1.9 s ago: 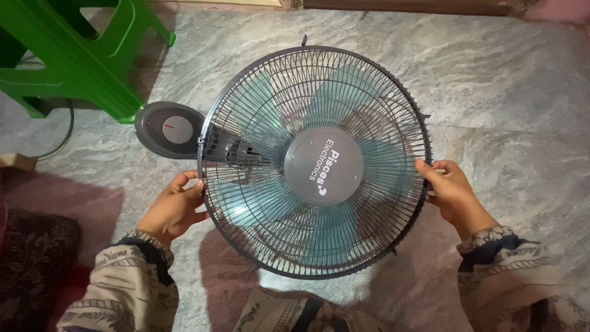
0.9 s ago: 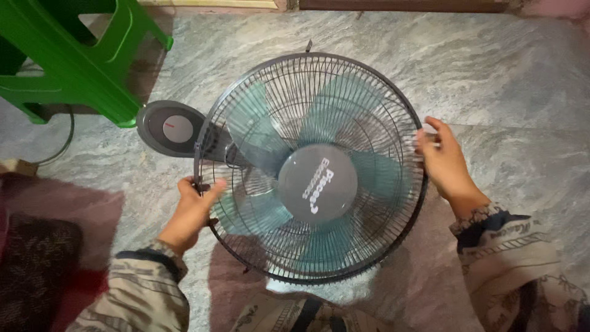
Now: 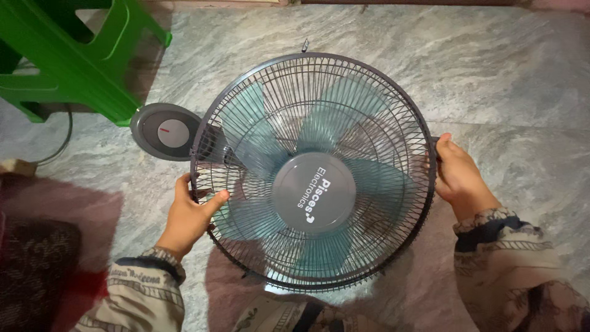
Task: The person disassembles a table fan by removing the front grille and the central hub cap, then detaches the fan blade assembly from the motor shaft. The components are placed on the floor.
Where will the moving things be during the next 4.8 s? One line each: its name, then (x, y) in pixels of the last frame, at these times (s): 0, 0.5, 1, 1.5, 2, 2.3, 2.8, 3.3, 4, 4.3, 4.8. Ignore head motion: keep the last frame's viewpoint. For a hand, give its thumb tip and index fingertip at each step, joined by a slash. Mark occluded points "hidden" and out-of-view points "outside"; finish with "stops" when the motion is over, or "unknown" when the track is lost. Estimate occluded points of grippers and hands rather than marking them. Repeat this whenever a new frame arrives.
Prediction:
front wire grille with grey logo disc: (313, 189) (315, 182) (314, 183) (312, 186) (310, 184) (323, 185) (325, 186) (322, 197) (328, 194) (333, 189) (334, 171)
left hand: (227, 193)/(196, 175) (229, 188)/(192, 162) (229, 187)/(195, 161) (226, 190)/(192, 164) (225, 186)/(190, 160) (236, 190)/(203, 153) (236, 196)/(203, 162) (234, 208)/(206, 176) (228, 202)/(197, 170) (225, 194)/(193, 160) (219, 161)/(191, 128)
right hand: (447, 134)/(426, 143) (413, 152)/(433, 152) (406, 161)/(433, 151) (410, 163)/(426, 157) (412, 162)/(415, 157) (426, 165)/(423, 159) (428, 163)/(430, 160) (428, 170)/(433, 165) (443, 166)/(446, 164) (451, 162)/(454, 161) (470, 152)/(468, 154)

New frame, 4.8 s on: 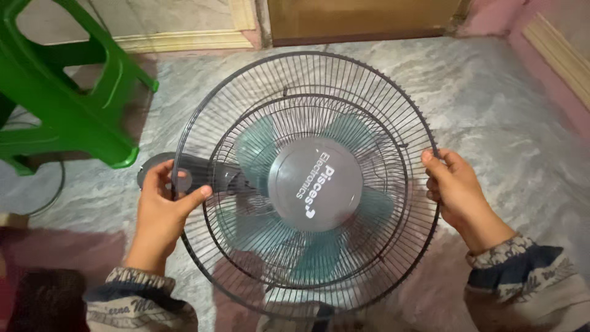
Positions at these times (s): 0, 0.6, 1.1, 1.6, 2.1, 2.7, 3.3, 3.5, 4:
front wire grille with grey logo disc: (314, 184) (306, 149) (311, 111) (422, 33) (456, 42) (428, 81) (429, 86) (430, 85) (424, 77)
left hand: (208, 188)/(180, 162) (183, 157)/(149, 134) (185, 120)/(149, 105) (335, 39)/(287, 16) (385, 17)/(364, 31) (377, 71)/(360, 73) (391, 90)/(358, 79) (394, 90)/(360, 77) (401, 80)/(377, 61)
right hand: (427, 153)/(427, 156) (422, 113)/(431, 112) (421, 73)/(430, 76) (530, 15)/(532, 19) (545, 26)/(550, 28) (487, 72)/(498, 64) (487, 80)/(504, 67) (487, 78)/(505, 66) (459, 76)/(473, 62)

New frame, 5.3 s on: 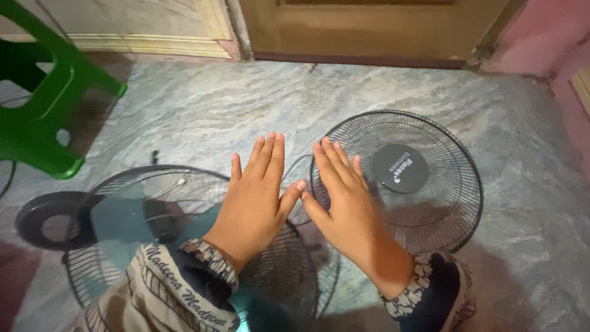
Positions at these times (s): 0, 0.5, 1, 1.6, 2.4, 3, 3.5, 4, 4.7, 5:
translucent teal fan blade assembly: (180, 254) (180, 254) (180, 254) (180, 254) (194, 275) (195, 257) (197, 252) (202, 253) (204, 251) (205, 248)
small grey hub cap: (191, 284) (191, 284) (191, 284) (191, 284) (191, 284) (198, 261) (202, 257) (206, 258) stops
left hand: (303, 185)/(277, 136) (201, 248)/(174, 189) (142, 302)/(123, 243) (135, 298)/(137, 242) (169, 288)/(183, 249) (177, 293)/(183, 233) (177, 289)/(185, 232) (177, 281)/(184, 233) stops
right hand: (305, 195)/(319, 146) (223, 262)/(220, 199) (161, 313)/(144, 251) (167, 331)/(140, 269) (188, 315)/(182, 270) (185, 293)/(205, 251) (190, 275)/(199, 261) (199, 273)/(199, 262) (191, 269)/(196, 265) (194, 269)/(200, 260)

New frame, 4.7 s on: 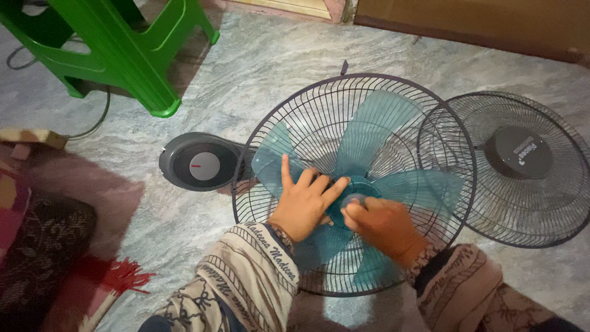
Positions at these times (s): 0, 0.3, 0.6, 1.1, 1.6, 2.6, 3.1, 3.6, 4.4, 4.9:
translucent teal fan blade assembly: (353, 199) (352, 197) (351, 196) (354, 195) (352, 196) (351, 195) (351, 192) (342, 193) stops
small grey hub cap: (355, 205) (354, 203) (352, 202) (354, 203) (353, 201) (352, 201) (351, 198) (341, 200) stops
left hand: (326, 222)/(348, 179) (324, 219)/(347, 178) (326, 219)/(345, 177) (328, 219)/(347, 176) (326, 218)/(345, 176) (331, 218)/(346, 173) (329, 219)/(341, 172) (317, 219)/(333, 172) stops
right hand: (344, 213)/(354, 209) (345, 214)/(356, 206) (345, 213)/(362, 202) (350, 211)/(363, 199) (342, 213)/(369, 208) (344, 206)/(369, 205) (346, 217)/(370, 199) (336, 214)/(362, 207) (346, 215)/(358, 200) (334, 211)/(363, 209)

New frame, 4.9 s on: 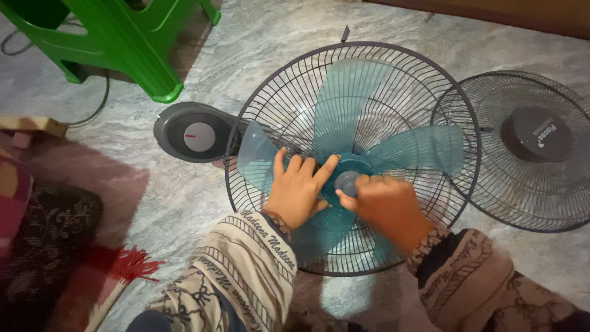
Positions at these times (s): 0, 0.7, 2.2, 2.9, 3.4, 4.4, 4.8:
left hand: (323, 204)/(337, 155) (324, 206)/(336, 156) (319, 207)/(333, 159) (316, 206)/(331, 157) (313, 205)/(328, 157) (314, 208)/(324, 156) (320, 201)/(318, 172)
right hand: (338, 197)/(369, 194) (343, 199)/(366, 189) (345, 211)/(350, 180) (354, 210)/(348, 177) (354, 208)/(354, 183) (362, 204)/(357, 181) (363, 202)/(361, 184)

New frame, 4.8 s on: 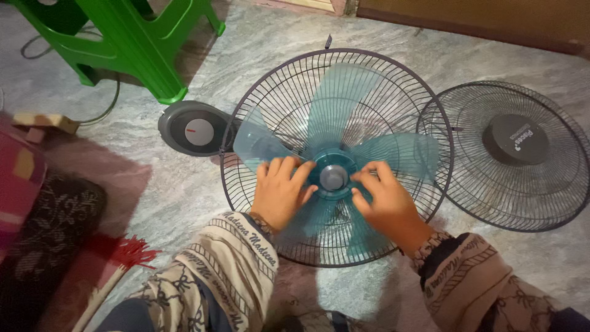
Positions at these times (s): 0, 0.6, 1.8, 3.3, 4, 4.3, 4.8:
left hand: (314, 191)/(312, 164) (326, 208)/(320, 171) (321, 213)/(320, 168) (319, 211)/(317, 172) (317, 209)/(316, 173) stops
right hand: (354, 193)/(352, 176) (351, 193)/(348, 168) (350, 192)/(347, 166) (346, 191)/(351, 177) (344, 195)/(347, 171) (343, 197)/(344, 169) (340, 195)/(343, 171)

